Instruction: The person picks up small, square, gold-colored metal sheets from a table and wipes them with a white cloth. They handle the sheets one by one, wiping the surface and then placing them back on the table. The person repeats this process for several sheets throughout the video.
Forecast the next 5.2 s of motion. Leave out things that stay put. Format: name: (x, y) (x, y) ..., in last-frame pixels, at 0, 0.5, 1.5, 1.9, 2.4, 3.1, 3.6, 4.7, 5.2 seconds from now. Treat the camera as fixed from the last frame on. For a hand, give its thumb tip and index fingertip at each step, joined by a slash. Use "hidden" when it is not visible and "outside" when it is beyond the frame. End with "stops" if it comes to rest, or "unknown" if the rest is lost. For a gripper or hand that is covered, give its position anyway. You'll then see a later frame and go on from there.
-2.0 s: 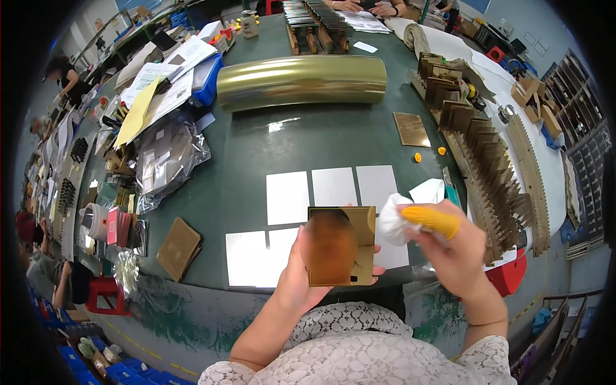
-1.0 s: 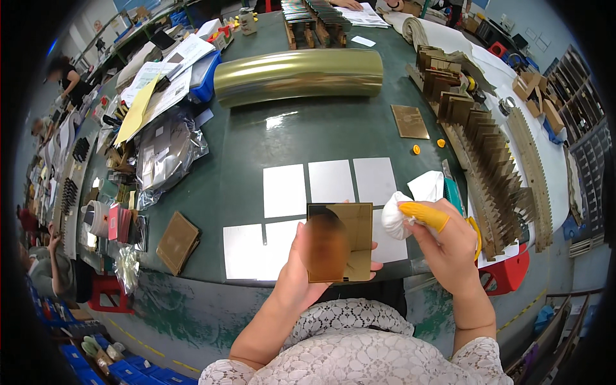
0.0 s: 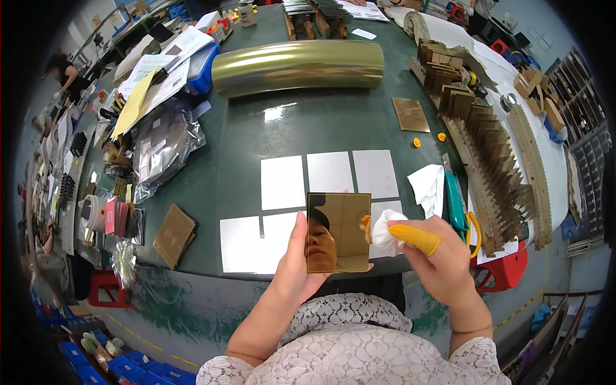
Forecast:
white wiping cloth: (387, 232) (380, 238) (405, 237) (404, 235) (431, 197) (431, 187) stops
square gold metal sheet: (339, 233) (336, 233) (320, 229) (320, 227) (316, 226) (331, 231) (369, 253) (236, 188) (239, 188)
left hand: (299, 210)/(346, 203) (293, 210)/(337, 199) (274, 206)/(330, 193) (272, 206)/(337, 200) (268, 207)/(333, 201) (291, 212)/(343, 202) (336, 287)/(321, 206) (230, 219)/(235, 151) (230, 217)/(238, 151)
right hand: (402, 248)/(402, 229) (394, 254)/(391, 235) (417, 246)/(418, 229) (420, 244)/(420, 230) (434, 208)/(441, 204) (354, 283)/(365, 199) (357, 306)/(378, 192) (369, 272)/(396, 188) unknown

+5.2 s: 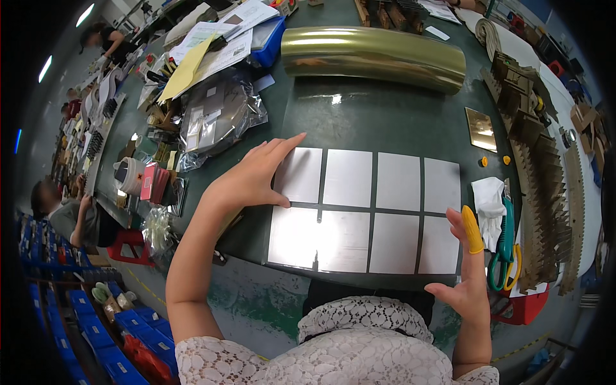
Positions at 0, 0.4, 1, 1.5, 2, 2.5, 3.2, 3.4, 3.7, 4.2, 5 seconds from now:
square gold metal sheet: (481, 129) (481, 129) (481, 129) (477, 131) (488, 127) (419, 228) (421, 250) (421, 249) (419, 241) (414, 228) (410, 225)
left hand: (284, 203)/(304, 135) (284, 205)/(303, 138) (280, 199)/(301, 170) (286, 209)/(295, 168) (315, 226)/(320, 184) (405, 245)/(419, 223) (405, 272)/(419, 246) (406, 271)/(418, 246) (407, 258)/(417, 237) (404, 251)/(411, 227) (400, 248)/(407, 223)

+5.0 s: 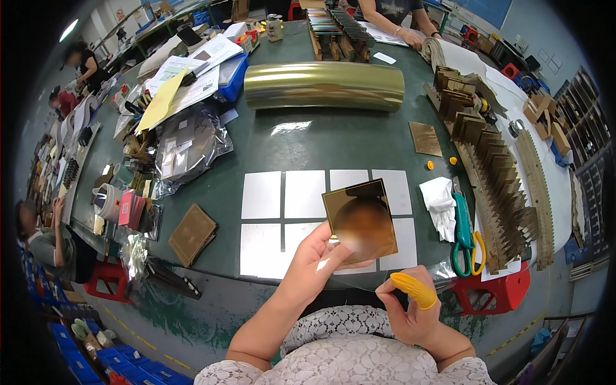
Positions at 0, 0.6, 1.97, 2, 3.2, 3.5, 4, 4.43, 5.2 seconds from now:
square gold metal sheet: (360, 222) (359, 225) (106, 254) (109, 250) hidden hidden hidden hidden hidden
square gold metal sheet: (425, 139) (425, 139) (425, 139) (425, 139) (423, 140) (424, 141) (428, 139) (428, 129) (441, 140)
left hand: (354, 242)/(359, 222) (353, 242)/(358, 222) (104, 261)/(102, 259) (106, 258)/(103, 255) (140, 225)/(138, 206) (173, 222)/(173, 206) (300, 262)/(321, 275) outside (406, 241)/(397, 180)
right hand: (380, 293)/(386, 284) (381, 293)/(386, 285) (354, 258)/(344, 248) (349, 257)/(338, 247) (437, 153)/(431, 141) (433, 163)/(431, 152) (446, 160)/(443, 154) (449, 125)/(452, 124) (473, 143)/(476, 127)

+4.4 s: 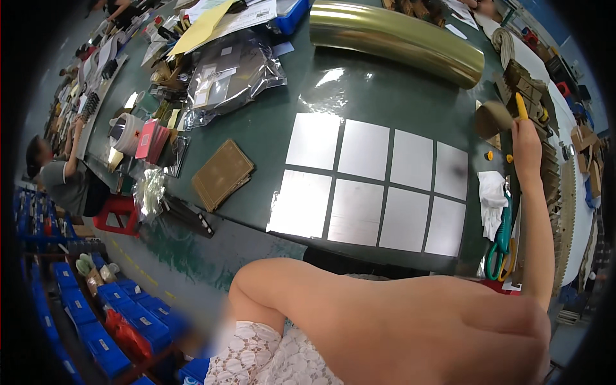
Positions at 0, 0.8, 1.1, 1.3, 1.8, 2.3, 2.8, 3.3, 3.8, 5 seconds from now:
square gold metal sheet: (495, 118) (511, 136) (460, 196) (440, 236) (436, 250) (431, 233) (397, 240) (401, 244) stops
square gold metal sheet: hidden hidden hidden hidden (420, 236) (355, 216) stops
left hand: outside (465, 232)/(480, 166) (461, 228)/(454, 150) (437, 282)/(437, 198) (409, 252)/(425, 218) (344, 231)/(330, 189) (389, 260)/(396, 238) stops
right hand: (515, 123)/(518, 124) (542, 153)/(548, 139) (497, 218)/(522, 165) (448, 272)/(489, 190) (445, 252)/(468, 192) (412, 256)/(458, 195) (427, 246)/(468, 196) (441, 235)/(459, 209) (438, 236)/(453, 213) (442, 236)/(467, 211)

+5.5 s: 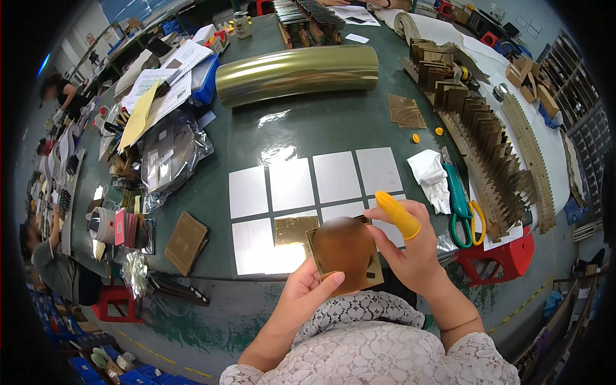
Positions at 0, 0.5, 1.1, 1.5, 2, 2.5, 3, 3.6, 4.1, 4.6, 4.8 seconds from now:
square gold metal sheet: (345, 255) (346, 256) (342, 248) (343, 246) (342, 245) stops
left hand: (340, 274)/(344, 251) (342, 274)/(345, 252) (339, 266)/(345, 246) stops
right hand: (373, 230)/(374, 209) (373, 222)/(374, 208) (364, 258)/(366, 248) (366, 262)/(371, 246) (368, 262)/(371, 247) (370, 259)/(373, 245) (369, 259)/(371, 246) (362, 264)/(363, 257) (358, 268)/(358, 260) (358, 269)/(359, 261) (361, 274)/(356, 263)

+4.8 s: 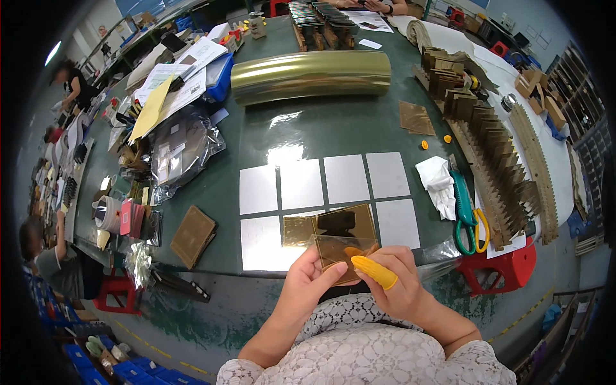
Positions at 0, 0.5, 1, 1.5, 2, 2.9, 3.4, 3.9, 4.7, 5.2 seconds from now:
white wiping cloth: (439, 190) (439, 190) (439, 190) (405, 222) (394, 206) (401, 218) (390, 220) (410, 216) (438, 191) (437, 191)
square gold metal sheet: (346, 244) (340, 243) (340, 244) (349, 248) (355, 259) (352, 252) (351, 253) (346, 249) (345, 240) (346, 239)
left hand: (342, 264)/(344, 242) (334, 265)/(334, 241) (334, 265)/(334, 243) (344, 267)/(345, 245) (344, 278)/(348, 252) (343, 272)/(348, 248) (344, 272)/(348, 251) (339, 269)/(342, 247) (340, 260)/(342, 238) (343, 262)/(342, 235)
right hand: (365, 274)/(361, 263) (437, 203)/(447, 190) (440, 193)/(456, 188) (412, 231)/(422, 217) (401, 218)/(410, 210) (406, 233)/(417, 226) (396, 235)/(405, 228) (414, 224)/(429, 225) (442, 204)/(451, 192) (364, 273)/(364, 252)

